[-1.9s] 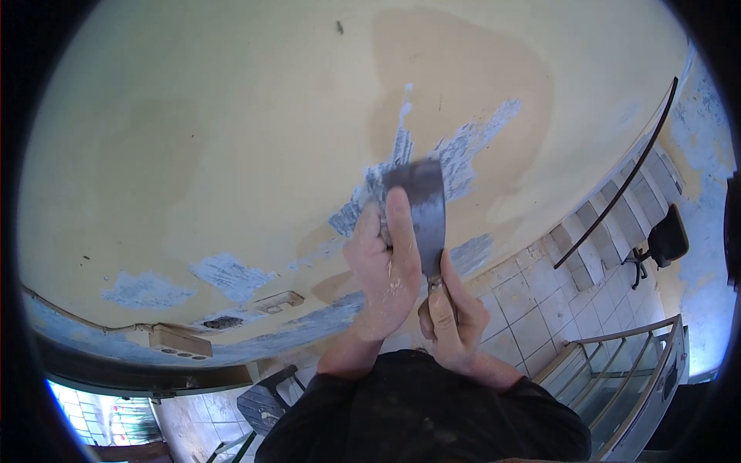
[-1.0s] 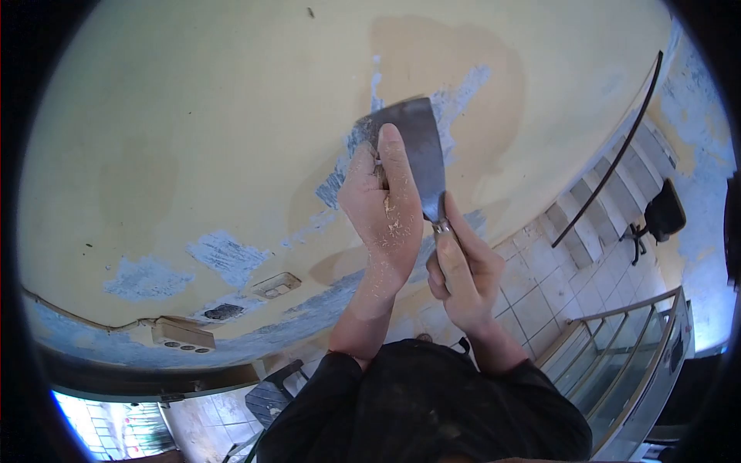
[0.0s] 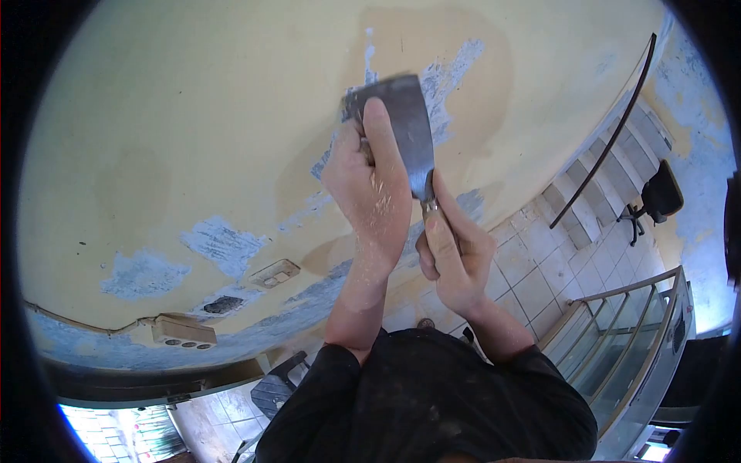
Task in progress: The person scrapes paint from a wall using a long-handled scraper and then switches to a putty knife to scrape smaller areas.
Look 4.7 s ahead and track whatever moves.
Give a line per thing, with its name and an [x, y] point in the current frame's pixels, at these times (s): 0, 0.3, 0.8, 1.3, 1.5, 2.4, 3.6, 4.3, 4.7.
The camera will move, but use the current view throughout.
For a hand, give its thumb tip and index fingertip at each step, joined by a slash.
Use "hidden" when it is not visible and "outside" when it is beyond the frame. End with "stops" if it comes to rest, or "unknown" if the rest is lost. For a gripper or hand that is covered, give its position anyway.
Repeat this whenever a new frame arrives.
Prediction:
metal putty knife: [416, 155] [411, 158] [406, 154] [400, 182] [400, 178] [431, 231] [326, 314] [320, 317] [365, 263]
left hand: [374, 108]/[386, 148] [371, 100]/[385, 143] [364, 94]/[380, 138] [354, 134]/[372, 179] [354, 134]/[373, 173] [403, 287]/[390, 278] [323, 338]/[327, 347] [336, 342]/[330, 349] [391, 296]/[383, 303]
right hand: [437, 221]/[438, 175] [431, 224]/[433, 176] [425, 222]/[427, 172] [420, 245]/[421, 200] [425, 238]/[424, 195] [450, 273]/[449, 244] [345, 307]/[327, 284] [336, 304]/[310, 286] [369, 233]/[349, 224]

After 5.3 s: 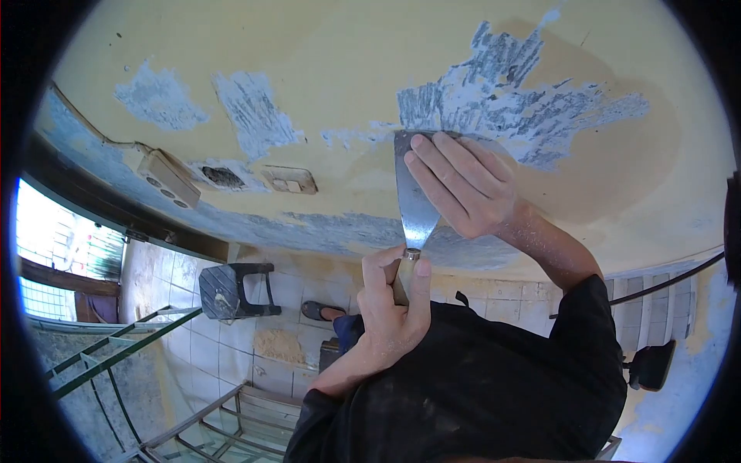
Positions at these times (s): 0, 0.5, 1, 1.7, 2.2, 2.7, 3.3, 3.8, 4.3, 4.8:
metal putty knife: [418, 214] [424, 213] [422, 212] [416, 209] [412, 206] [392, 197] [413, 205] [394, 194] [414, 205] [412, 203]
left hand: [425, 265]/[402, 248] [435, 262]/[413, 256] [431, 260]/[410, 255] [423, 257]/[403, 250] [419, 255]/[401, 249] [410, 248]/[386, 241] [425, 255]/[402, 250] [407, 247]/[388, 243] [424, 258]/[401, 249] [428, 253]/[405, 244]
right hand: [434, 174]/[420, 154] [438, 165]/[419, 147] [435, 166]/[420, 146] [425, 162]/[413, 145] [422, 156]/[409, 137] [403, 146]/[382, 124] [423, 154]/[407, 137] [400, 143]/[383, 122] [424, 156]/[410, 136] [422, 152]/[406, 131]

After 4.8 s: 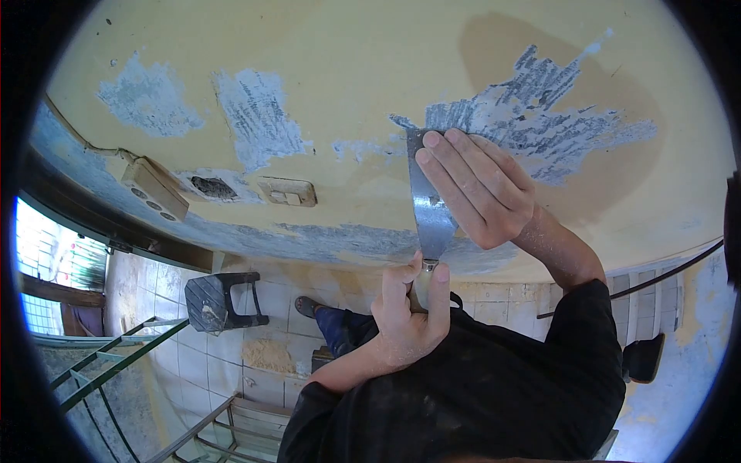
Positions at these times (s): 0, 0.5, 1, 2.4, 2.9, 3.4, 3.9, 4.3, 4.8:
metal putty knife: [433, 221] [410, 211] [437, 221] [437, 219] [431, 213] [437, 214] [413, 201] [443, 228] [435, 217]
left hand: [445, 271]/[422, 262] [423, 265]/[402, 259] [445, 271]/[424, 264] [448, 268]/[426, 260] [443, 263]/[420, 262] [446, 265]/[425, 264] [431, 248]/[408, 246] [441, 278]/[423, 277] [442, 265]/[422, 264]
right hand: [445, 169]/[432, 148] [419, 156]/[402, 134] [450, 168]/[435, 149] [447, 164]/[432, 145] [444, 159]/[426, 140] [449, 155]/[429, 137] [421, 135]/[397, 112] [454, 174]/[440, 149] [446, 154]/[427, 135]

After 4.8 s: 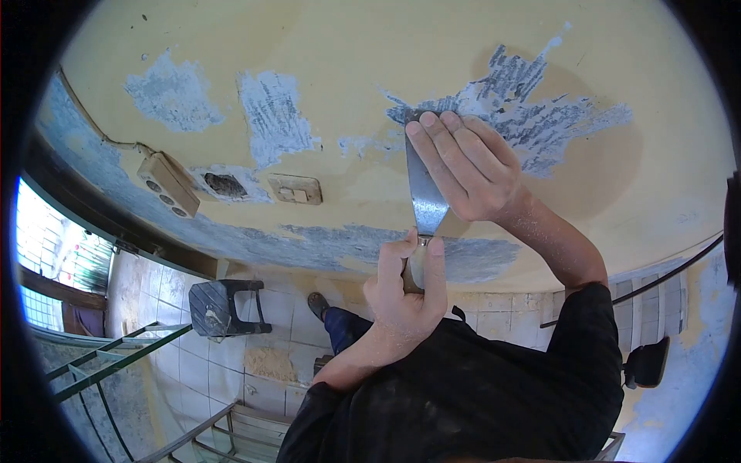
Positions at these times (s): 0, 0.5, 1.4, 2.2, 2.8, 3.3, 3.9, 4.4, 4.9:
metal putty knife: [428, 200] [411, 190] [432, 200] [425, 190] [425, 203] [417, 198] [375, 214] [402, 246] [471, 276]
left hand: [437, 246]/[419, 245] [420, 240]/[404, 241] [438, 248]/[421, 248] [435, 241]/[412, 242] [431, 252]/[417, 249] [427, 245]/[409, 245] [381, 260]/[360, 253] [384, 288]/[384, 284] [424, 303]/[428, 286]
right hand: [437, 145]/[419, 128] [421, 129]/[397, 112] [444, 143]/[425, 120] [435, 137]/[414, 113] [436, 156]/[417, 129] [426, 139]/[405, 125] [390, 171]/[372, 151] [463, 253]/[454, 240] [477, 292]/[476, 297]

